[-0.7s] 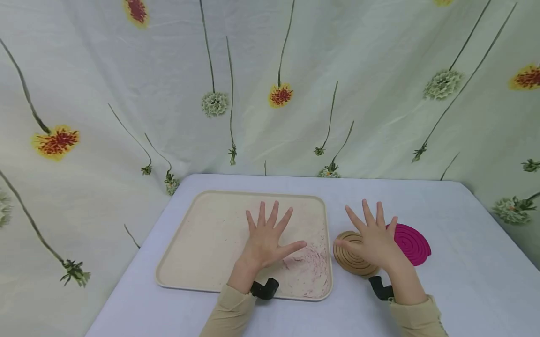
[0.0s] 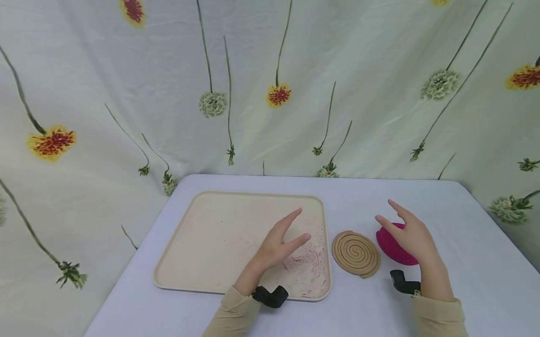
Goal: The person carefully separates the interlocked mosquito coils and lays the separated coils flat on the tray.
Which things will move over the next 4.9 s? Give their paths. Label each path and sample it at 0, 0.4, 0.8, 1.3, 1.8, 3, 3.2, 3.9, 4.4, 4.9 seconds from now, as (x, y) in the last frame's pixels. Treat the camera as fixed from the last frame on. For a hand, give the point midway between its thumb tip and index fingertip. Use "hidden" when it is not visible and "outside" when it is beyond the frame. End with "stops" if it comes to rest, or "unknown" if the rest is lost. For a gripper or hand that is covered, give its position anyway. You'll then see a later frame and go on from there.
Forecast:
magenta mosquito coil: (397, 245) (397, 245) (397, 245) (398, 242) (398, 241) (333, 219) (329, 220) (325, 222) (316, 224) (314, 226)
magenta mosquito coil: (397, 245) (397, 245) (397, 245) (398, 242) (398, 241) (333, 219) (329, 220) (325, 222) (316, 224) (314, 226)
left hand: (294, 221) (298, 226) (304, 232) (305, 232) (304, 232) (303, 232) (299, 231) (291, 220) (297, 225) (298, 225)
right hand: (373, 209) (398, 216) (406, 222) (408, 229) (403, 228) (341, 206) (336, 208) (318, 225) (303, 230) (304, 225)

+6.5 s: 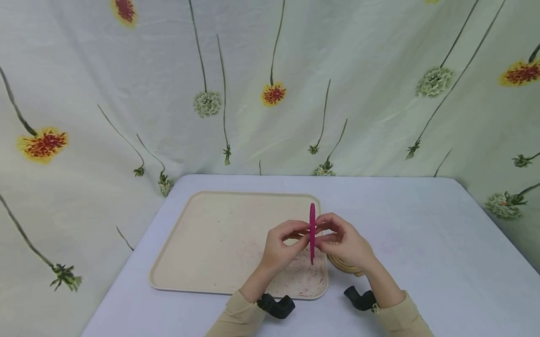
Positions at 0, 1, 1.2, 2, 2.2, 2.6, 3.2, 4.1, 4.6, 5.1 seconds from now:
magenta mosquito coil: (312, 233) (315, 237) (316, 237) (315, 239) (315, 240) (312, 240) (310, 239) (317, 243) (313, 240) (310, 244)
magenta mosquito coil: (312, 233) (316, 237) (317, 237) (317, 239) (316, 240) (316, 240) (317, 238) (325, 238) (323, 233) (321, 238)
left hand: (300, 231) (302, 234) (302, 232) (303, 228) (303, 230) (302, 230) (298, 227) (288, 233) (287, 226) (292, 231)
right hand: (305, 233) (307, 236) (308, 235) (305, 230) (305, 231) (305, 230) (305, 228) (318, 225) (320, 224) (312, 233)

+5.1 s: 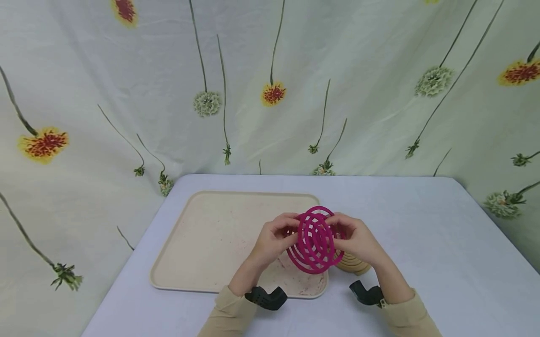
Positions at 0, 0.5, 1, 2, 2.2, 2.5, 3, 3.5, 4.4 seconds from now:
magenta mosquito coil: (310, 243) (312, 241) (315, 240) (304, 250) (303, 252) (297, 247) (296, 244) (294, 247) (297, 223)
magenta mosquito coil: (321, 237) (321, 238) (319, 238) (325, 240) (327, 243) (327, 244) (328, 237) (328, 244) (330, 220)
left hand: (292, 230) (302, 235) (303, 235) (285, 234) (285, 232) (281, 226) (282, 233) (281, 233) (282, 214)
right hand: (312, 232) (310, 230) (307, 230) (315, 226) (317, 231) (318, 231) (323, 221) (317, 237) (322, 214)

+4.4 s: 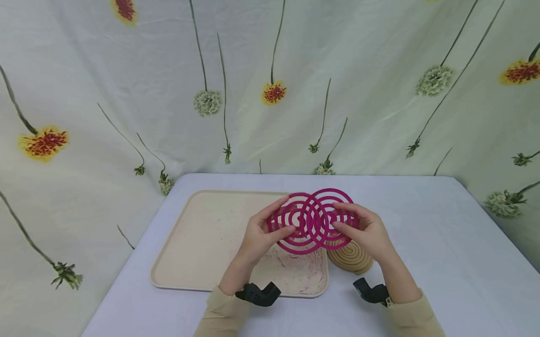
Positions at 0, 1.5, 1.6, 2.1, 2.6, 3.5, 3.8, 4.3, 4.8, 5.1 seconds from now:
magenta mosquito coil: (297, 223) (299, 248) (299, 246) (299, 224) (301, 246) (300, 216) (305, 224) (304, 228) (307, 226) (307, 241)
magenta mosquito coil: (331, 219) (331, 234) (330, 232) (332, 210) (332, 229) (331, 208) (336, 214) (335, 225) (334, 225) (334, 238)
left hand: (282, 214) (287, 236) (286, 233) (281, 213) (283, 233) (280, 209) (288, 220) (288, 221) (289, 225) (290, 231)
right hand: (323, 214) (319, 231) (318, 228) (323, 208) (323, 228) (321, 210) (326, 215) (325, 220) (328, 220) (325, 229)

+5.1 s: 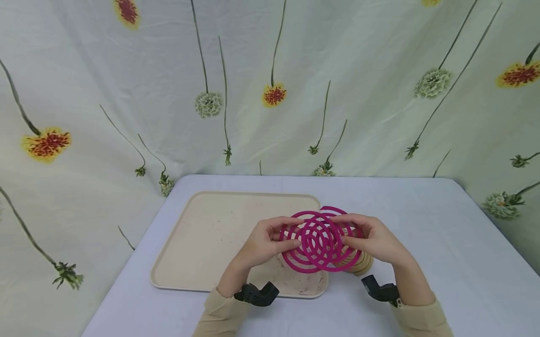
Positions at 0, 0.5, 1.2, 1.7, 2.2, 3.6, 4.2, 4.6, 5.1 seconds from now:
magenta mosquito coil: (306, 242) (304, 217) (304, 226) (305, 245) (306, 224) (308, 223) (311, 226) (308, 216) (308, 247)
magenta mosquito coil: (333, 239) (332, 220) (334, 235) (338, 251) (334, 231) (333, 223) (336, 228) (334, 215) (335, 247)
left hand: (290, 232) (283, 215) (285, 219) (291, 233) (287, 218) (289, 220) (292, 222) (287, 215) (290, 231)
right hand: (325, 230) (327, 215) (331, 216) (333, 233) (331, 218) (331, 214) (330, 217) (332, 209) (326, 233)

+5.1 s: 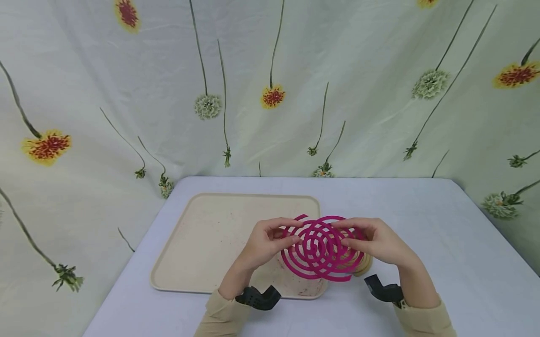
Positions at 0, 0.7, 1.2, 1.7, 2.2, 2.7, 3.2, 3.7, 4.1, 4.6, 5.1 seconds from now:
magenta mosquito coil: (307, 247) (304, 235) (304, 234) (305, 236) (306, 233) (303, 224) (303, 237) (301, 228) (297, 225) (290, 220) (288, 220)
magenta mosquito coil: (334, 247) (331, 222) (332, 232) (331, 224) (331, 224) (332, 211) (332, 224) (333, 217) (335, 213) (341, 206) (341, 209)
left hand: (289, 232) (289, 229) (287, 228) (287, 228) (284, 225) (279, 219) (278, 222) (282, 223) (277, 218) (267, 211) (265, 210)
right hand: (325, 234) (327, 215) (327, 223) (327, 220) (326, 217) (330, 209) (327, 220) (329, 212) (332, 208) (347, 199) (346, 203)

